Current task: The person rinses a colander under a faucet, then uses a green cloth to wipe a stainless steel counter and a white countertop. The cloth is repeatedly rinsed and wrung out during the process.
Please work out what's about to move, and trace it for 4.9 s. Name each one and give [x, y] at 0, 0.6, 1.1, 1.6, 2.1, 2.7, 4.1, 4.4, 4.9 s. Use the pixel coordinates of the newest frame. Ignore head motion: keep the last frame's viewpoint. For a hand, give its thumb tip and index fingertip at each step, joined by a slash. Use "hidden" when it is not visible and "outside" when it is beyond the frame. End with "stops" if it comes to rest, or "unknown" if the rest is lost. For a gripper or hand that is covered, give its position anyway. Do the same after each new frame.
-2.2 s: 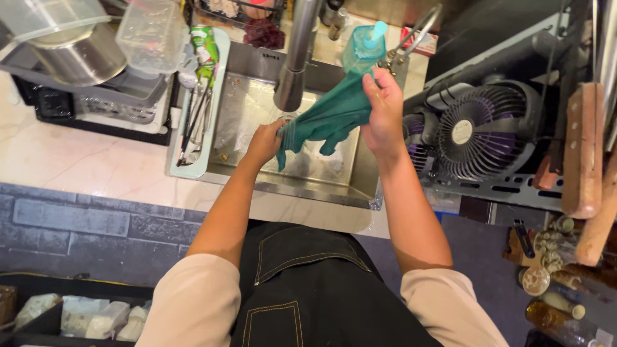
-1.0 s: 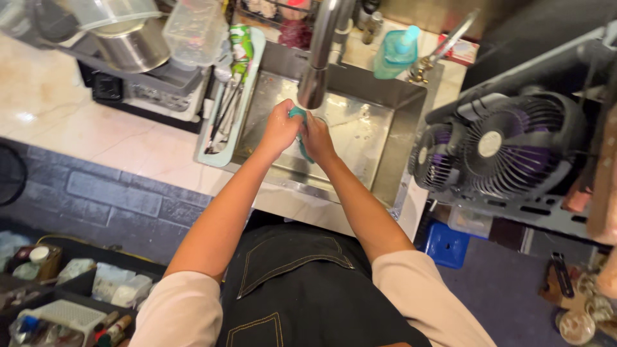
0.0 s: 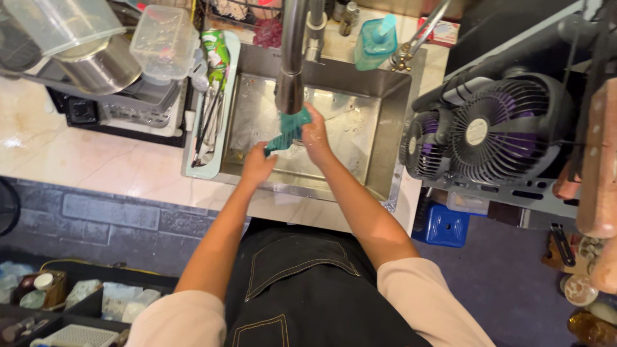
green cloth: [290, 129] [305, 121] [307, 138] [296, 124] [302, 128] [295, 142] [309, 151] [313, 151] [320, 151]
left hand: [275, 150]/[264, 136] [299, 123]/[311, 111] [299, 147]/[303, 139] [296, 115]/[300, 118] [294, 118]/[301, 104] [285, 135]/[293, 129] [295, 141]/[296, 136] [296, 131]/[295, 131] [295, 159]/[310, 146]
right hand: [303, 127]/[292, 103] [318, 137]/[303, 128] [335, 109]/[313, 118] [306, 105]/[310, 120] [296, 143]/[294, 130] [289, 153]/[295, 148] [306, 153]/[292, 155] [300, 137]/[305, 128] [312, 163]/[315, 162]

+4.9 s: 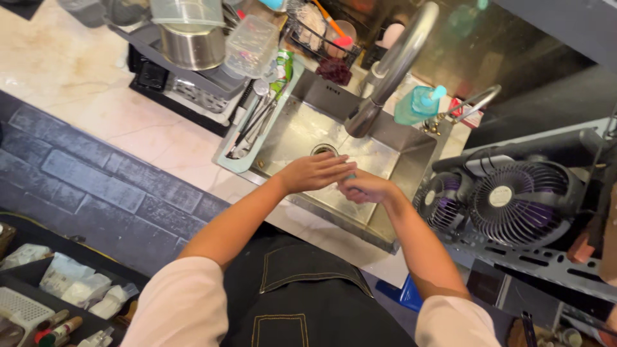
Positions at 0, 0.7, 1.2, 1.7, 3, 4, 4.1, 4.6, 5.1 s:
green cloth: [349, 177] [349, 173] [349, 170] [375, 186] outside outside outside outside outside
left hand: [331, 176]/[350, 168] [323, 168]/[326, 168] [347, 182]/[346, 167] [326, 216]/[332, 210] [1, 345]/[5, 331] outside outside outside outside
right hand: [338, 185]/[341, 186] [335, 169]/[337, 155] [351, 173]/[350, 165] [357, 203]/[357, 196] outside outside outside outside outside

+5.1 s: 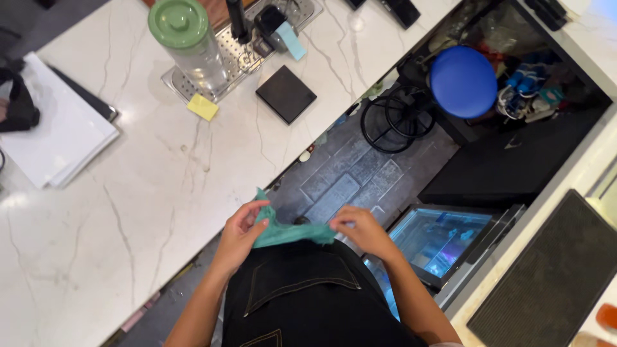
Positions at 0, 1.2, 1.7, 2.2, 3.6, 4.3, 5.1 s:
green cloth: [289, 231] [225, 191] [209, 206] [162, 188] [239, 149] [362, 50] [256, 138]
flat black square box: [286, 93] [286, 93] [286, 93] [286, 93] [295, 86] [421, 93] [394, 77]
left hand: [267, 221]/[267, 205] [150, 196]/[150, 199] [210, 235]/[192, 225] [92, 234]/[76, 241] [267, 158]/[270, 136] [383, 60]/[384, 35] [285, 148]/[290, 125]
right hand: [333, 225]/[333, 224] [303, 158]/[301, 145] [242, 204]/[230, 196] [240, 124]/[222, 118] [302, 115]/[303, 71] [413, 110]/[441, 80] [391, 92]/[410, 60]

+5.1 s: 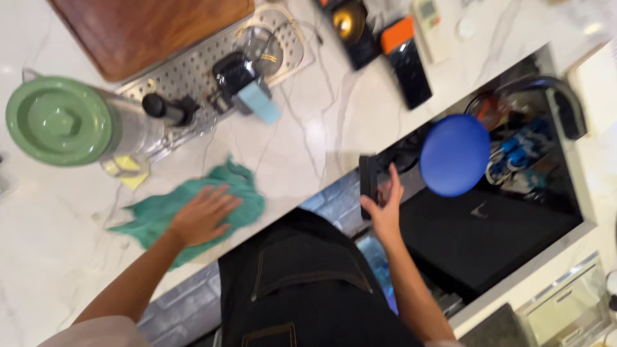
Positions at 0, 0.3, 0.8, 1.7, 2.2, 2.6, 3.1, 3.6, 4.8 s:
green cloth: [193, 210] [273, 170] [186, 241] outside [43, 307] [34, 313] outside outside outside
flat black square box: [368, 185] [369, 184] [280, 154] [268, 169] stops
left hand: [227, 225]/[239, 196] [300, 191]/[313, 165] [201, 261]/[196, 237] outside [83, 315]/[50, 297] [53, 332]/[23, 317] outside outside outside
right hand: [360, 199]/[393, 167] [363, 197]/[388, 170] [275, 176]/[287, 143] [128, 308]/[115, 290] [82, 317]/[58, 303] [57, 298]/[24, 287] outside outside outside

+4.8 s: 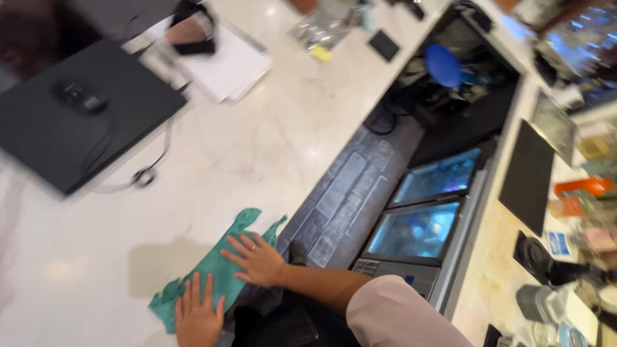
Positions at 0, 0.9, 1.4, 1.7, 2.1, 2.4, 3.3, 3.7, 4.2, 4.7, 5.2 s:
green cloth: [217, 275] outside outside [181, 345] [174, 332] [51, 281] [27, 295] [48, 310] [42, 302] [36, 296] outside
left hand: [224, 294]/[210, 273] [5, 322]/outside outside outside outside/[160, 339] [77, 296]/[34, 287] [70, 318]/[25, 314] [105, 334]/[63, 326] [103, 319]/[67, 310] [97, 316]/[59, 306] outside
right hand: [238, 276]/[225, 250] [35, 294]/outside [155, 341]/[121, 328] [212, 336]/[189, 318] [175, 323]/[163, 291] [49, 265]/[29, 234] [22, 295]/outside [53, 314]/[26, 279] [17, 320]/outside [8, 310]/outside outside

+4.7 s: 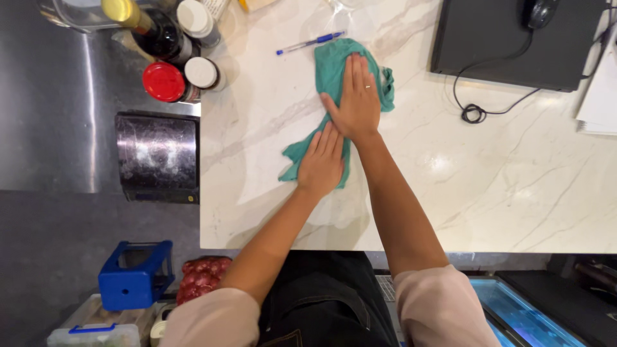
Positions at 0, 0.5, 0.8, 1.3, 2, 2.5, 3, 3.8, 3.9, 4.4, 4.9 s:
green cloth: [339, 111] [242, 199] [252, 183] [311, 146] [296, 145] [346, 132] [387, 38] [358, 170] [356, 194] [286, 260] [123, 300]
left hand: [342, 163]/[338, 132] [271, 238]/[258, 217] [280, 218]/[254, 194] [338, 177]/[320, 153] [339, 180]/[321, 158] [347, 174]/[337, 142] [387, 78]/[374, 40] [359, 215]/[351, 186] [351, 231]/[343, 206] [256, 279]/[251, 267] [71, 309]/[79, 287]
right hand: [322, 101]/[350, 63] [224, 212]/[214, 171] [250, 176]/[243, 137] [297, 139]/[293, 106] [283, 138]/[272, 107] [349, 110]/[372, 78] outside [361, 156]/[377, 129] [359, 183]/[371, 159] [304, 242]/[309, 233] [149, 278]/[155, 271]

